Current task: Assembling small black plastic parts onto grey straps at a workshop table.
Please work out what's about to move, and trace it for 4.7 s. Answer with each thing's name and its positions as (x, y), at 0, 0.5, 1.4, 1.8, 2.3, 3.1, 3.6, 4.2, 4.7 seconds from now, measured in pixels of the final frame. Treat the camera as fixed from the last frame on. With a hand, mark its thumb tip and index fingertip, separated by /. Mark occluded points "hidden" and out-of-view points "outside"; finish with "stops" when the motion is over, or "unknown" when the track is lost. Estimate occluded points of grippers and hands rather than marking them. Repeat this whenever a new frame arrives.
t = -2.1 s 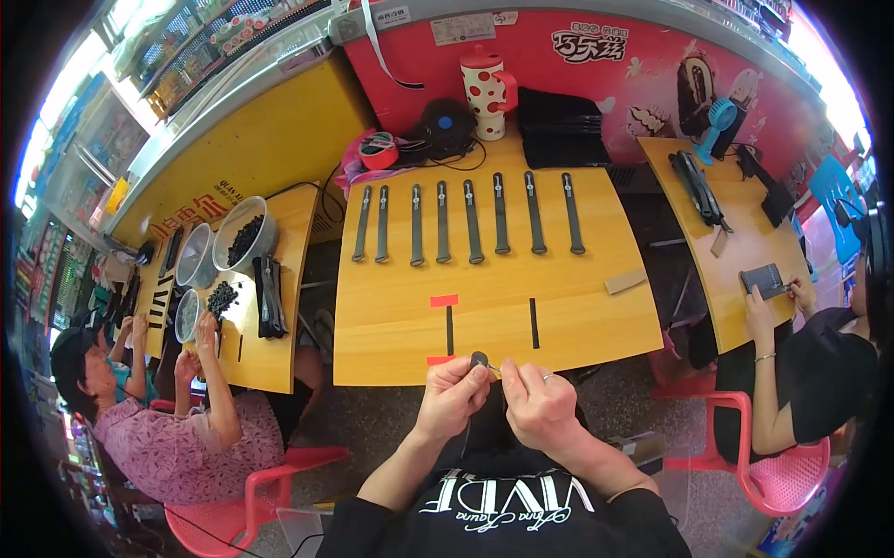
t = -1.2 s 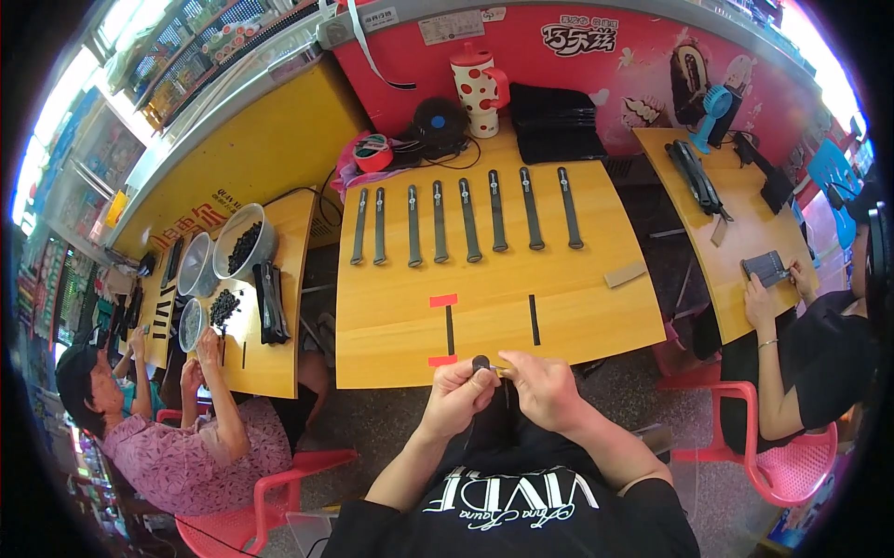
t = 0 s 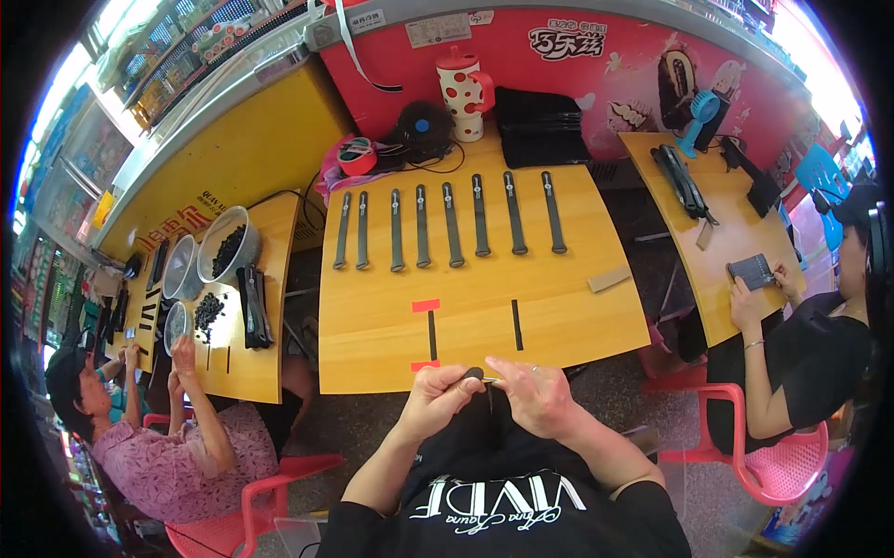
grey strap with white logo: (475, 375) (482, 374) (492, 376) (491, 379) (491, 375) (496, 377) (494, 385) (507, 396) (508, 387)
thin metal pin tool: (494, 381) (497, 380) (507, 377) (526, 351) (512, 375) (515, 377) (511, 381) (521, 392) hidden
left hand: (477, 381)/(481, 391) (486, 377)/(481, 390) (492, 376)/(477, 392) (492, 382)/(499, 392) (491, 377)/(503, 387) (495, 378)/(508, 387) (497, 390)/(499, 394) (507, 397)/(508, 394) (511, 392)/(512, 389)
right hand: (504, 380)/(491, 357) (503, 373)/(502, 351) (515, 372)/(507, 346) (535, 357)/(529, 337) (521, 381)/(520, 371) (527, 383)/(525, 371) (531, 403)/(522, 383) (542, 405)/(545, 397) (536, 399)/(537, 386)

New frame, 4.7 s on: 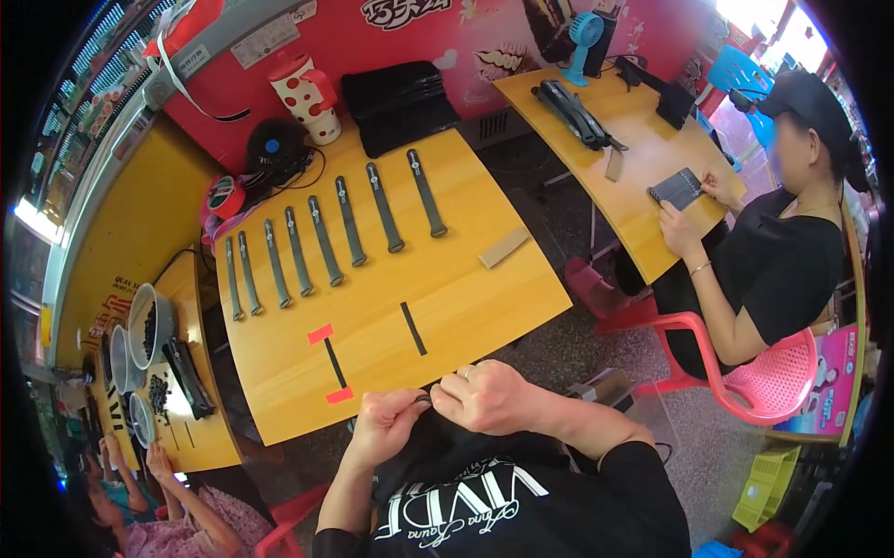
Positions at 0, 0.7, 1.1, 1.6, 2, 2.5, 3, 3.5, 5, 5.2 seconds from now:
grey strap with white logo: (422, 399) (428, 379) (424, 394) (426, 427) (426, 435) (425, 390) (424, 374) (426, 384) (417, 368) (417, 371)
left hand: (426, 403)/(427, 400) (433, 393)/(432, 374) (424, 392)/(426, 388) (419, 408)/(428, 416) (423, 416)/(424, 424) (420, 398)/(428, 390) (420, 386)/(431, 381) (423, 395)/(425, 390) (414, 375)/(422, 371) (415, 376)/(422, 374)
right hand: (454, 405)/(449, 392) (431, 383)/(446, 379) (449, 389)/(455, 386) (448, 404)/(445, 397) (448, 414)/(446, 407) (450, 388)/(452, 379) (428, 377)/(447, 375) (430, 393)/(442, 396) (436, 365)/(434, 360) (434, 370)/(435, 365)

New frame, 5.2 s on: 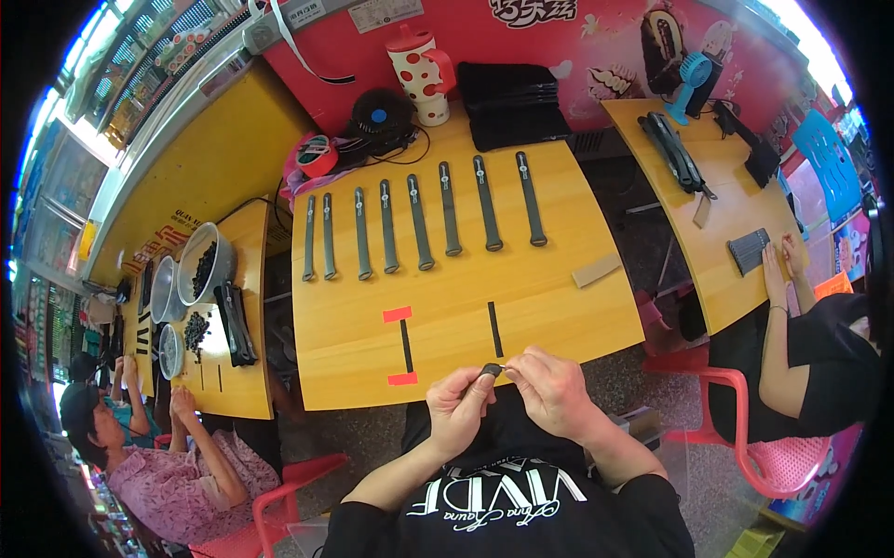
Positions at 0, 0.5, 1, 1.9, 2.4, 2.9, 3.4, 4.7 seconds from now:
grey strap with white logo: (490, 371) (496, 378) (501, 380) (490, 425) (491, 424) (494, 415) (499, 397) (493, 424)
thin metal pin tool: (508, 368) hidden hidden hidden hidden hidden hidden (505, 396)
left hand: (488, 376)/(494, 375) (490, 381)/(491, 380) (487, 382)/(495, 372) (487, 406)/(491, 414) (486, 412)/(488, 416) (490, 415)/(493, 410) (482, 417)/(483, 409) (490, 386)/(496, 397)
right hand: (510, 374)/(514, 370) (513, 387)/(519, 381) (508, 384)/(525, 385) (500, 418)/(520, 410) (512, 424)/(519, 420) (504, 409)/(520, 404) (502, 408)/(523, 406) (521, 402)/(524, 399)

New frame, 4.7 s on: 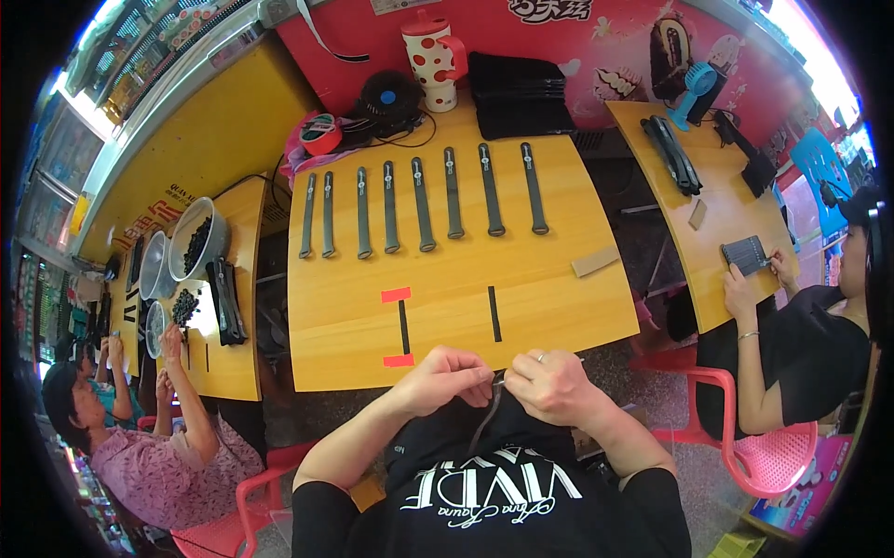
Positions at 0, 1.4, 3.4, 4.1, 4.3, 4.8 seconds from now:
grey strap with white logo: (490, 409) (490, 391) (490, 353) (503, 347) (500, 350) (504, 359)
thin metal pin tool: (503, 381) hidden (580, 268) (567, 193) (564, 198) (570, 194)
left hand: (489, 371)/(494, 382) (482, 379)/(492, 384) (473, 386)/(489, 379) (479, 376)/(495, 375) (479, 378)/(492, 379) (483, 392)/(496, 391)
right hand: (518, 388)/(522, 384) (494, 397)/(492, 393) (592, 279)/(583, 261) (573, 190)/(571, 183) (574, 243)/(570, 246) (584, 204)/(590, 194)

